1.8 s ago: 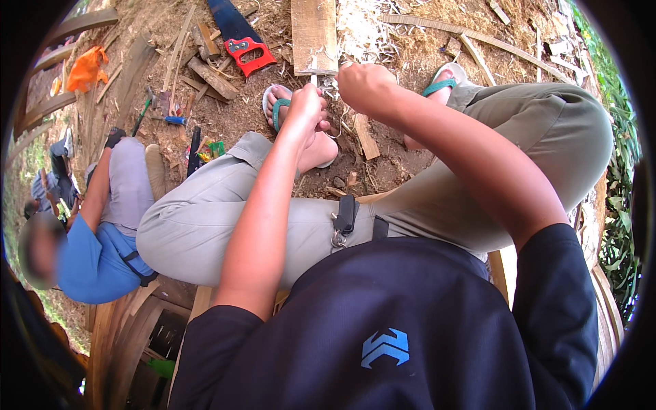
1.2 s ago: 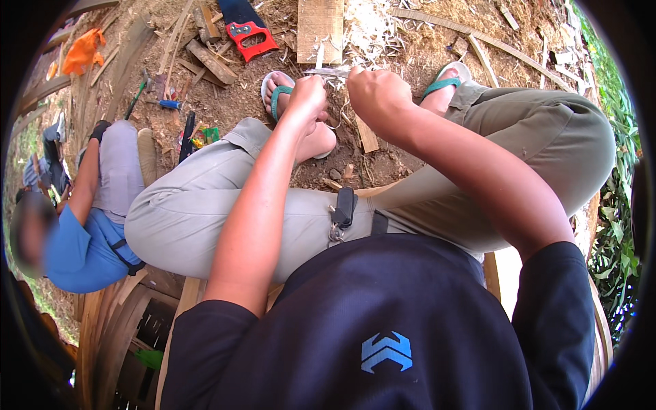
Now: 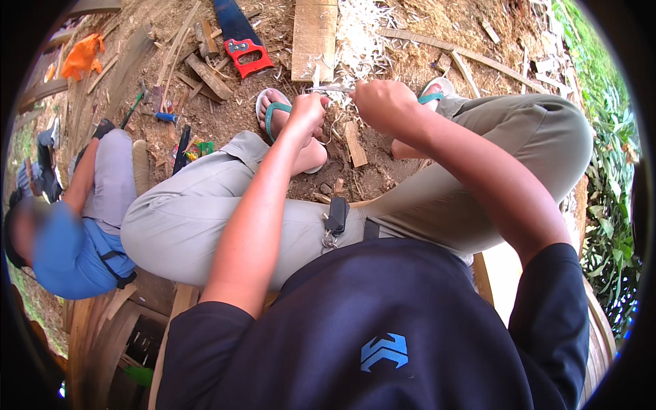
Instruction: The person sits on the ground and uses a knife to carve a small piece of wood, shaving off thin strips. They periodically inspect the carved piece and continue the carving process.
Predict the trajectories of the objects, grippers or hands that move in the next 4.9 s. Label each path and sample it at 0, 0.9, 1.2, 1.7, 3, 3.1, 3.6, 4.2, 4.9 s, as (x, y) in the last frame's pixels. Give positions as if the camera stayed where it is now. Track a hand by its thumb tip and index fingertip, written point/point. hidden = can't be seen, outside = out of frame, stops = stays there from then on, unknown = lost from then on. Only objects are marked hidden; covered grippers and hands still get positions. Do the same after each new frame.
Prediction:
curved carving knife with wooden handle: (341, 89) (325, 89) (331, 93) (332, 85) (339, 89) (341, 94) (337, 87) (330, 90) (330, 89)
left hand: (319, 97)/(326, 101) (320, 98)/(323, 104) (325, 101)/(329, 110) (327, 102)/(336, 114) (335, 102)/(339, 113) (333, 101)/(339, 112) (332, 99)/(339, 115) (329, 102)/(334, 109) (325, 100)/(329, 104)
right hand: (367, 105)/(369, 104) (351, 103)/(356, 100) (360, 109)/(364, 105) (346, 94)/(359, 96) (354, 94)/(371, 98) (356, 103)/(372, 102) (351, 96)/(366, 98) (345, 102)/(359, 105) (346, 100)/(356, 102)

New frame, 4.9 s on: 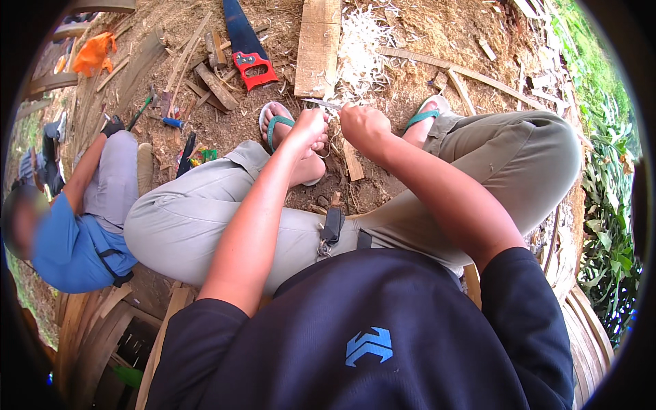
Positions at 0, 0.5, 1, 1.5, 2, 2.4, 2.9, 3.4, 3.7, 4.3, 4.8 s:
curved carving knife with wooden handle: (330, 106) (324, 105) (319, 103) (323, 100) (328, 104) (330, 95) (331, 108) (331, 98) (333, 65) (366, 24) (381, 7)
thin whittled wooden stick: (322, 109) (317, 107) (315, 107) (302, 101) (313, 105) (315, 106) (314, 104) (314, 106) (309, 100) (332, 100) (349, 67)
left hand: (325, 116)/(328, 120) (321, 116)/(323, 120) (321, 114)/(321, 119) (308, 105)/(309, 111) (318, 113)/(319, 117) (321, 114)/(322, 119) (319, 113)/(318, 119) (318, 116)/(319, 122) (311, 99)/(317, 107) (326, 87)/(351, 96) (342, 86)/(351, 93)
right hand: (345, 116)/(354, 118) (340, 116)/(350, 117) (340, 115)/(343, 112) (340, 109)/(344, 113) (348, 119)/(353, 116) (346, 103)/(352, 108) (346, 119)/(356, 125) (343, 112)/(351, 116) (346, 73)/(357, 85) (347, 49)/(366, 51) (359, 29)/(381, 30)

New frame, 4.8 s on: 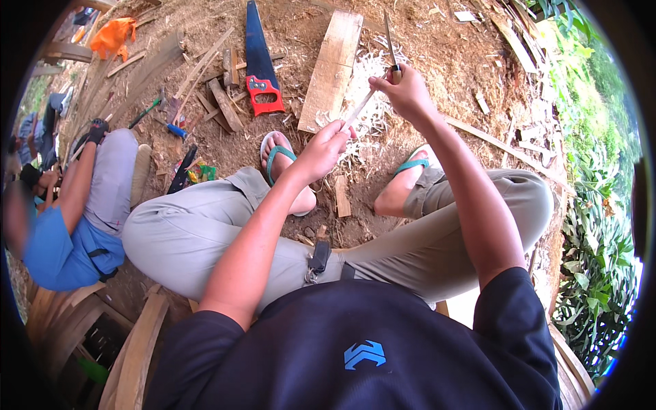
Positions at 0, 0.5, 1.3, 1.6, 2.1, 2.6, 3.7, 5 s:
curved carving knife with wooden handle: (394, 59) (334, 135) (326, 139) (323, 138) (331, 147) (335, 141) (344, 140) (349, 146)
thin whittled wooden stick: (355, 113) (318, 133) (311, 133) (308, 133) (316, 140) (317, 139) (327, 145) (329, 144)
left hand: (346, 131)/(352, 138) (318, 139)/(322, 152) (310, 141)/(313, 148) (310, 143)/(312, 148) (316, 150)/(319, 155) (321, 142)/(327, 148) (332, 146)/(343, 163) (335, 148)/(345, 167)
right hand: (370, 79)/(389, 82) (348, 138)/(362, 144) (340, 148)/(353, 154) (345, 155)/(351, 154) (352, 165)/(356, 163) (351, 154)/(359, 160) (357, 138)/(375, 143) (361, 149)/(379, 154)

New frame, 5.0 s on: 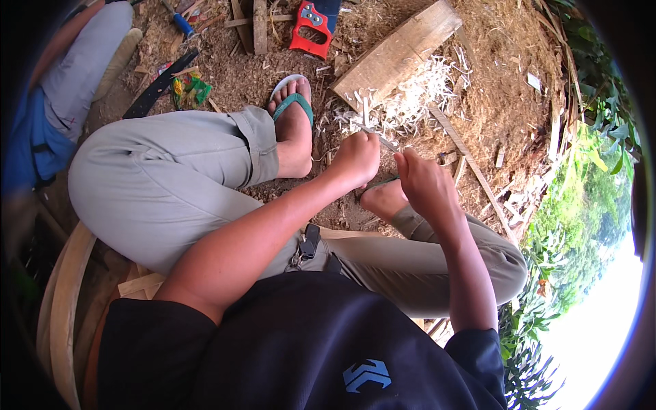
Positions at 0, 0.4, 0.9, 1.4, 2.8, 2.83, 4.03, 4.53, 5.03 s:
curved carving knife with wooden handle: (387, 143) (375, 138) (383, 128) (382, 138) (388, 142) (387, 142) (378, 137) (374, 122) (378, 136)
thin whittled wooden stick: (366, 127) (363, 130) (363, 131) (363, 130) (362, 124) (362, 124) (356, 117) (358, 128) (351, 116)
left hand: (372, 136)/(369, 158) (370, 147)/(363, 154) (370, 140)/(364, 159) (369, 145)/(365, 154) (362, 134)/(358, 147) (363, 134)/(358, 147) (356, 125)/(348, 138) (359, 138)/(349, 145) (351, 123)/(345, 136)
right hand: (401, 156)/(411, 168) (383, 154)/(394, 164) (397, 141)/(408, 152) (394, 152)/(405, 162) (404, 151)/(412, 162) (404, 152)/(412, 164) (390, 152)/(401, 163) (383, 139)/(391, 147) (387, 151)/(396, 161)

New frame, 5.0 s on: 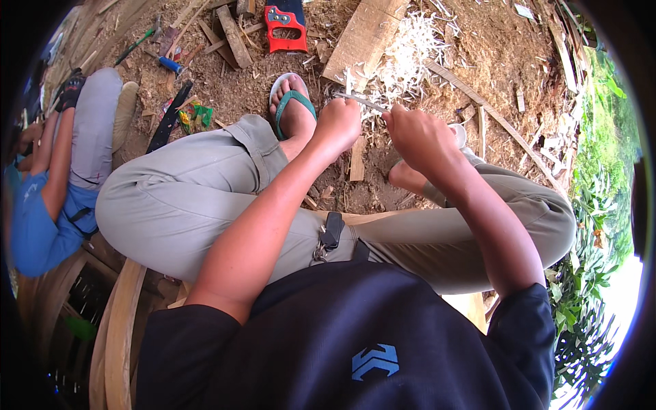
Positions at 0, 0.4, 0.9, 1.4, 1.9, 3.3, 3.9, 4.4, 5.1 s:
curved carving knife with wooden handle: (374, 106) (376, 89) (378, 109) (378, 89) (377, 108) (375, 106) (382, 91) (370, 96) (373, 99)
right hand: (387, 118)/(403, 125) (396, 107)/(399, 108) (391, 122)/(405, 131) (386, 100)/(399, 108) (395, 133)/(404, 134) (389, 117)/(403, 130) (390, 99)/(404, 119) (383, 109)/(396, 127) (386, 102)/(398, 123)

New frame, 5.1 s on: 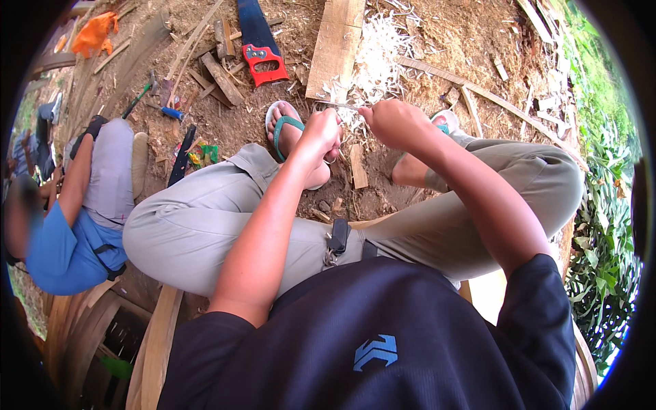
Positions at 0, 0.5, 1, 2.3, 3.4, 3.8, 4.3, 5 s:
curved carving knife with wooden handle: (348, 107) (351, 47) (342, 59) stops
thin whittled wooden stick: (333, 109) (316, 44) (325, 35) (329, 39) (325, 39) (112, 75) (181, 195) (194, 146)
thin pale wooden stick: hidden hidden hidden (376, 14) outside (396, 11) (396, 29) hidden
left hand: (336, 115)/(340, 124) (312, 66)/(322, 83) (317, 63)/(333, 74) (328, 50)/(327, 43) (335, 56)/(341, 56) (78, 99)/(90, 97) (162, 209)/(167, 203) (265, 148)/(270, 144)
right hand: (364, 107)/(383, 124) (357, 65)/(367, 59) (349, 47)/(361, 49) (400, 2)/(390, 10) (407, 6)/(398, 17) (402, 20)/(391, 20) (402, 38)/(396, 38) (345, 58)/(342, 65)

